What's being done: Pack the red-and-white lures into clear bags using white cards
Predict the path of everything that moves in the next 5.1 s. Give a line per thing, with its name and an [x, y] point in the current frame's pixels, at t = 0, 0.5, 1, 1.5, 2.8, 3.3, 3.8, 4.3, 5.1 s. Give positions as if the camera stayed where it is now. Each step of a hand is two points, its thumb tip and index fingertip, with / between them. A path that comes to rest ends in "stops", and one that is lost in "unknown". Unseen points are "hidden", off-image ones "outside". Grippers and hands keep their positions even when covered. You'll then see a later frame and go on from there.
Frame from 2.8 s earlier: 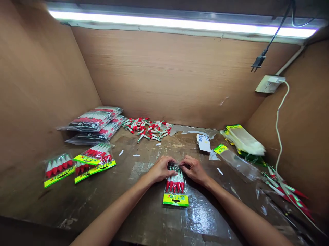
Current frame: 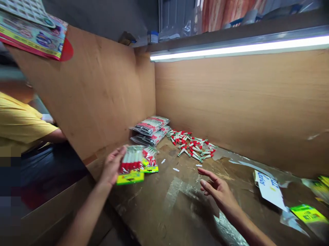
filled lure pack with yellow header: [132, 164] [129, 160] [127, 155] stops
white card with blue lettering: [269, 189] [269, 189] [269, 189] [255, 164] [187, 159] [189, 156] [189, 160] [191, 168] [191, 168]
red-and-white lure: hidden hidden hidden hidden [205, 135] [201, 151] [194, 163] [193, 175] [192, 175]
right hand: [202, 181]/[199, 170] [319, 186]/[309, 179] [294, 210]/[289, 199] [263, 172]/[259, 165] [209, 133]/[208, 132] [208, 152]/[206, 149] [196, 166]/[195, 165] [196, 152]/[195, 153] [210, 143]/[204, 141]

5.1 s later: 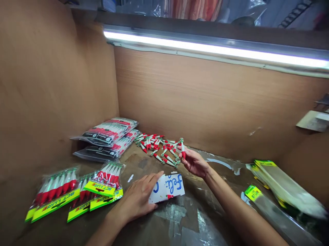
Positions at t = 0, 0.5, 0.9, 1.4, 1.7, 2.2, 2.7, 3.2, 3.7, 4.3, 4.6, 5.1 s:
white card with blue lettering: [167, 187] [175, 185] [175, 186] [166, 189] [167, 190] [165, 195] [168, 199] [165, 198] stops
red-and-white lure: [169, 197] [173, 195] [173, 195] [172, 197] [171, 199] [171, 202] [172, 208] [173, 207] [173, 206] [173, 206] [173, 206] hidden
red-and-white lure: [183, 150] [195, 158] [186, 179] [172, 192] [171, 193] [171, 196] [172, 202] [172, 202] [173, 201] [173, 201] [173, 201] hidden
red-and-white lure: hidden hidden hidden hidden hidden [155, 153] [170, 161] [162, 175] [163, 178] [161, 175] [161, 175] [159, 177]
left hand: [153, 203]/[165, 173] [154, 202]/[164, 172] [156, 204]/[165, 172] [158, 210]/[164, 175] [157, 212]/[164, 175] [157, 217]/[165, 178] [165, 212]/[166, 177] [161, 178]/[163, 172] [165, 180]/[166, 177] [161, 177]/[164, 171] [159, 175]/[163, 170] [157, 177]/[161, 174]
right hand: [186, 151]/[179, 148] [197, 168]/[189, 159] [193, 178]/[190, 179] [174, 191]/[170, 188] [160, 155]/[162, 157] [155, 157]/[158, 157] [177, 163]/[177, 159] [166, 184]/[167, 179] [167, 176]/[165, 172] [165, 179]/[161, 180] [163, 183]/[163, 182] [163, 188]/[161, 188]

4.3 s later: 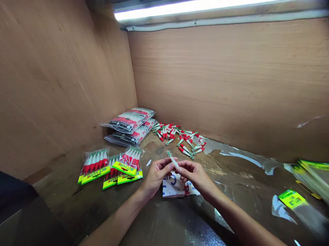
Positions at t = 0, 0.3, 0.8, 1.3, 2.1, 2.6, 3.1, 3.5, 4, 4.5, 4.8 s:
white card with blue lettering: [179, 187] [179, 187] [179, 187] [179, 187] [183, 167] [181, 171] [185, 178] [188, 187] [187, 184] [182, 189] [182, 189]
red-and-white lure: [187, 193] [187, 193] hidden hidden [185, 175] [188, 180] [188, 187] [191, 197] [189, 192] [191, 195] [191, 195]
red-and-white lure: [187, 189] [187, 189] hidden hidden [184, 170] [187, 176] [188, 182] [191, 192] stops
red-and-white lure: [175, 163] [175, 163] [173, 165] [175, 159] [197, 159] [187, 171] [188, 177] [191, 186] [189, 182] stops
red-and-white lure: hidden hidden hidden hidden hidden hidden [183, 147] [181, 142] [202, 158] [184, 165] [178, 165]
left hand: [175, 165]/[177, 159] [173, 163]/[176, 158] [171, 164]/[174, 162] [173, 163]/[176, 156] [175, 180]/[176, 156] [177, 184]/[179, 160] [176, 192]/[180, 165] [178, 203]/[184, 172] [177, 197]/[184, 169] [184, 174]/[187, 166] [181, 170]/[183, 166]
right hand: [178, 167]/[175, 167] [177, 171]/[177, 169] [176, 175]/[175, 175] [179, 169]/[175, 171] [206, 160]/[203, 161] [189, 175]/[188, 176] [186, 149]/[185, 150] [183, 146]/[184, 148] [213, 158]/[214, 155] [196, 174]/[198, 174] [185, 176]/[184, 172]

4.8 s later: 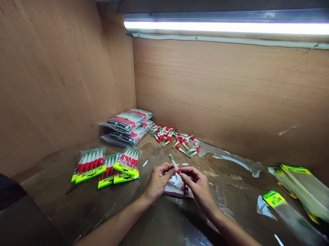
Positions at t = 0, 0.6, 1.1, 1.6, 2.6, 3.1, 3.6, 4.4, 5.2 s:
white card with blue lettering: [178, 188] [178, 188] [178, 188] [178, 188] [184, 185] [185, 188] [183, 190] [188, 187] [188, 185]
red-and-white lure: [175, 165] [178, 169] [169, 160] [176, 166] [189, 181] [189, 183] [188, 183] [190, 181] [190, 182]
red-and-white lure: hidden hidden hidden hidden hidden [182, 149] [188, 150] [207, 166] [198, 177]
left hand: [178, 170]/[180, 167] [179, 171]/[182, 175] [168, 160]/[173, 159] [176, 168]/[180, 170] [178, 199]/[183, 169] [177, 201]/[182, 169] [176, 200]/[181, 169] [177, 196]/[184, 173] [177, 196]/[185, 174]
right hand: [182, 175]/[181, 172] [181, 170]/[178, 172] outside [186, 179]/[179, 176] [191, 182]/[189, 186] [186, 155]/[185, 156] [184, 146]/[183, 148] [220, 168]/[215, 165] [207, 178]/[204, 178]

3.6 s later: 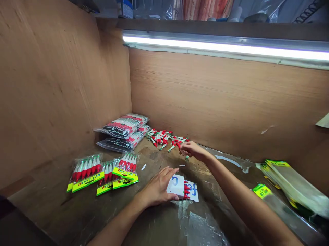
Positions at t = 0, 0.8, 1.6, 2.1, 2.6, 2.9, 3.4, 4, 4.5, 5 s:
white card with blue lettering: [182, 189] [186, 186] [186, 184] [186, 184] [194, 190] [198, 193] [208, 208] [208, 208] [208, 208] [187, 198]
clear bag with yellow header: [284, 213] [284, 213] [284, 213] [284, 213] [284, 213] [284, 213] [291, 206] [223, 186] [191, 168] [176, 161]
red-and-white lure: [186, 198] [188, 195] [188, 195] [188, 195] [195, 203] [199, 205] [205, 212] hidden hidden hidden
red-and-white lure: [187, 193] [188, 191] [188, 190] [189, 190] [195, 198] [199, 200] [205, 206] hidden hidden hidden
red-and-white lure: [187, 188] [188, 186] [189, 186] [189, 186] [196, 193] [200, 195] [206, 201] hidden hidden hidden
red-and-white lure: [186, 183] [188, 181] [188, 181] [189, 182] [196, 188] [200, 191] [205, 196] hidden hidden hidden
red-and-white lure: [185, 152] [203, 165] [195, 177] [191, 180] [195, 184] [199, 186] [205, 191] hidden hidden hidden
left hand: [176, 200]/[179, 170] [176, 196]/[182, 174] [177, 196]/[182, 174] [177, 197]/[183, 178] [180, 202]/[188, 184] [184, 201]/[191, 183] [190, 209]/[197, 181] [219, 194]/[209, 181] [191, 171]/[185, 167] [181, 164]/[175, 160]
right hand: [180, 148]/[179, 150] [213, 166]/[209, 164] [203, 176]/[200, 177] [197, 180]/[194, 179] [202, 179]/[198, 174] [255, 192]/[256, 192] [288, 209]/[290, 214] [235, 186]/[224, 180] [204, 183]/[199, 175] [189, 206]/[188, 176]

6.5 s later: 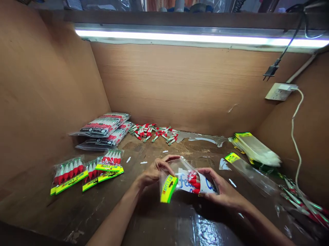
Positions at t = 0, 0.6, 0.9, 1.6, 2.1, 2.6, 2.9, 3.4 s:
white card with blue lettering: [196, 182] [204, 184] [204, 181] [204, 184] [201, 190] stops
clear bag with yellow header: [174, 178] [182, 184] [179, 182] [181, 183] [181, 187] [183, 185] [182, 185] [178, 184]
left hand: [173, 178]/[175, 175] [181, 191]/[182, 175] [180, 199]/[187, 181] [180, 201]/[190, 187] [181, 205]/[191, 185] [191, 214]/[195, 183] [195, 215]/[196, 178] [197, 215]/[198, 178]
right hand: [206, 195]/[198, 173] [215, 195]/[207, 172] [214, 191]/[208, 170] [217, 195]/[208, 173] [214, 203]/[203, 174] [210, 209]/[200, 186] [207, 210]/[202, 191] [207, 210]/[198, 182]

